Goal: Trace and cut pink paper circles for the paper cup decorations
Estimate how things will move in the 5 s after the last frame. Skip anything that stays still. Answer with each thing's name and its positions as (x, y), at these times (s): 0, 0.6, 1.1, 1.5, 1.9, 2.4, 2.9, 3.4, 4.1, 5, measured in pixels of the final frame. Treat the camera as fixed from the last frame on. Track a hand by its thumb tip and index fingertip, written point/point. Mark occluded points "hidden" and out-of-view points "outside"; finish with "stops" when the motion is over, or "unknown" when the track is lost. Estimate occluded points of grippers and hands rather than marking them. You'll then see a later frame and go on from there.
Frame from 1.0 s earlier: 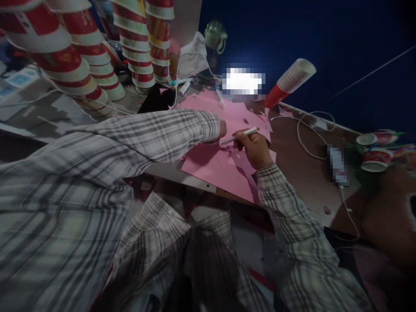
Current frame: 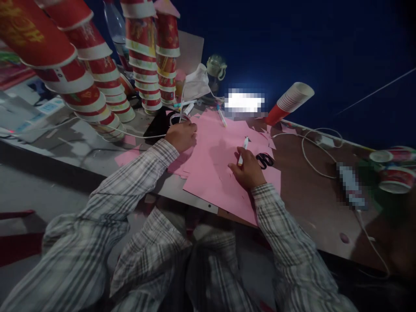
white pen: (243, 152) (246, 149) (252, 123) (252, 131) (244, 134) (237, 141) stops
black-handled scissors: (261, 158) (261, 158) (261, 158) (261, 158) (261, 158) (261, 158) (256, 153) (264, 148) (229, 146) (222, 152)
pink paper sheet with curved cutout: (221, 152) (222, 144) (225, 130) (203, 119) (208, 124) (210, 125) (207, 123) (205, 120) (199, 120) (204, 125)
left hand: (193, 134)/(195, 134) (201, 129)/(202, 134) (200, 129)/(202, 128) (188, 119)/(195, 117) (190, 125)/(194, 119) (190, 128)/(195, 119) (190, 129)/(194, 122) (189, 124)/(195, 118) (182, 117)/(190, 112) (184, 116)/(194, 115)
right hand: (230, 164)/(235, 149) (236, 160)/(236, 149) (240, 144)/(237, 129) (232, 151)/(237, 141) (223, 158)/(229, 151) (241, 150)/(242, 147) (258, 158)/(257, 155) (262, 155)/(261, 150) (239, 158)/(223, 152) (225, 161)/(213, 162)

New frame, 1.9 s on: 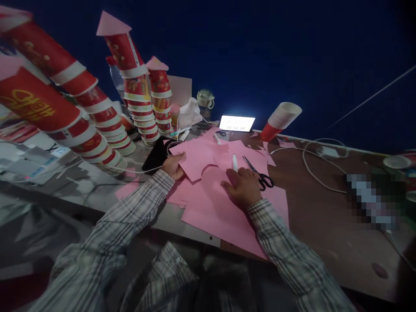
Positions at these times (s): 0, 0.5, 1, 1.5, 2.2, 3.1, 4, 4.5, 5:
white pen: (235, 165) (229, 173) stops
black-handled scissors: (258, 175) (258, 175) (257, 174) (262, 170) (220, 181) (214, 186) (217, 183) stops
pink paper sheet with curved cutout: (200, 157) (203, 157) (199, 156) (196, 155) (192, 154) (196, 159) (201, 161) stops
left hand: (187, 153)/(191, 147) (187, 156)/(192, 146) (188, 156)/(191, 149) (186, 153)/(191, 146) (179, 147)/(187, 140) (181, 146)/(190, 143) (190, 152)/(198, 149) (192, 154)/(199, 150) (195, 156)/(200, 152)
right hand: (223, 182)/(228, 174) (240, 172)/(241, 169) (260, 178)/(259, 174) (263, 175)/(262, 169) (234, 187)/(219, 180) (221, 191)/(212, 190) (223, 187)/(214, 186) stops

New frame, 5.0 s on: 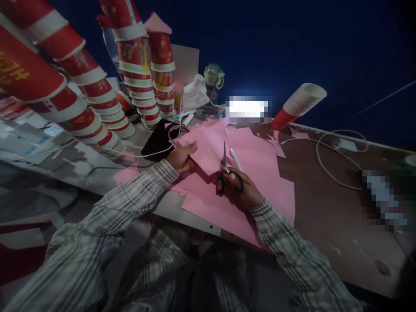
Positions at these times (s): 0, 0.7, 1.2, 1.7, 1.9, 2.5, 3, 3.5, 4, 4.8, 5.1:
left hand: (198, 141)/(204, 137) (201, 145)/(207, 143) (201, 146)/(206, 144) (202, 146)/(206, 143) (203, 146)/(205, 143) (204, 146)/(203, 142) (203, 145)/(202, 142) (202, 146)/(201, 142) (198, 141)/(201, 139) (202, 148)/(201, 145) (202, 148)/(202, 145)
right hand: (229, 174)/(220, 174) (230, 173)/(222, 170) (234, 173)/(223, 168) (235, 173)/(224, 166) (233, 174)/(224, 167) (233, 175)/(223, 168) (232, 175)/(222, 168) (229, 176)/(220, 171) (228, 179)/(219, 176) stops

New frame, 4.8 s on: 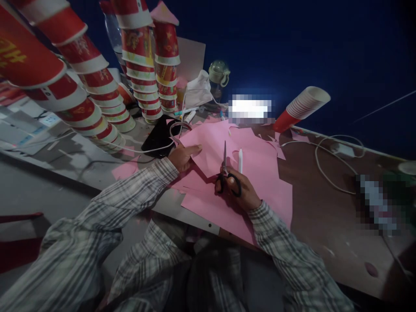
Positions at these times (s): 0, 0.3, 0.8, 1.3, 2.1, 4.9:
right hand: (227, 177)/(219, 175) (228, 177)/(221, 178) (229, 174)/(222, 179) (226, 172)/(223, 179) (222, 175)/(222, 180) (214, 183)/(215, 182)

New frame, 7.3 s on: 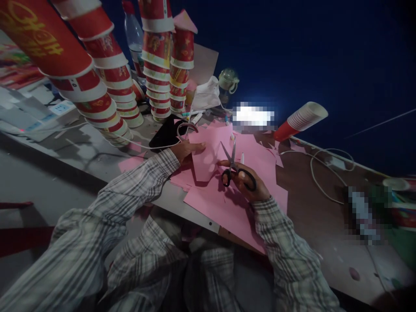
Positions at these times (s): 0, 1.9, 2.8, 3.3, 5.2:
black-handled scissors: (233, 167) hidden (235, 165) (228, 167) (224, 166)
pink paper sheet with curved cutout: (211, 149) (222, 127) (224, 119) (219, 130) (220, 141)
left hand: (209, 144)/(209, 144) (209, 132)/(207, 136) (208, 128)/(206, 129) (205, 137)/(201, 140) (199, 125)/(213, 128)

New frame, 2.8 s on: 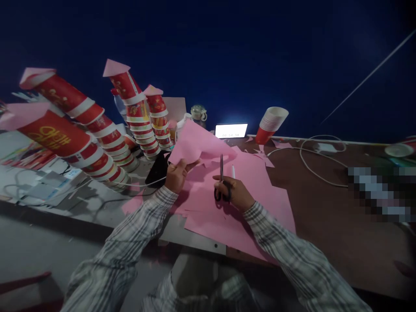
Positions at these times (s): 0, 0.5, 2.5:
black-handled scissors: (222, 180) (215, 184) (214, 183)
pink paper sheet with curved cutout: (198, 146) (201, 154) (198, 165)
left hand: (188, 156)/(187, 158) (191, 163)/(187, 167) (174, 159)/(191, 155)
right hand: (212, 183)/(211, 179) (207, 191)/(205, 187) (206, 192)/(204, 185)

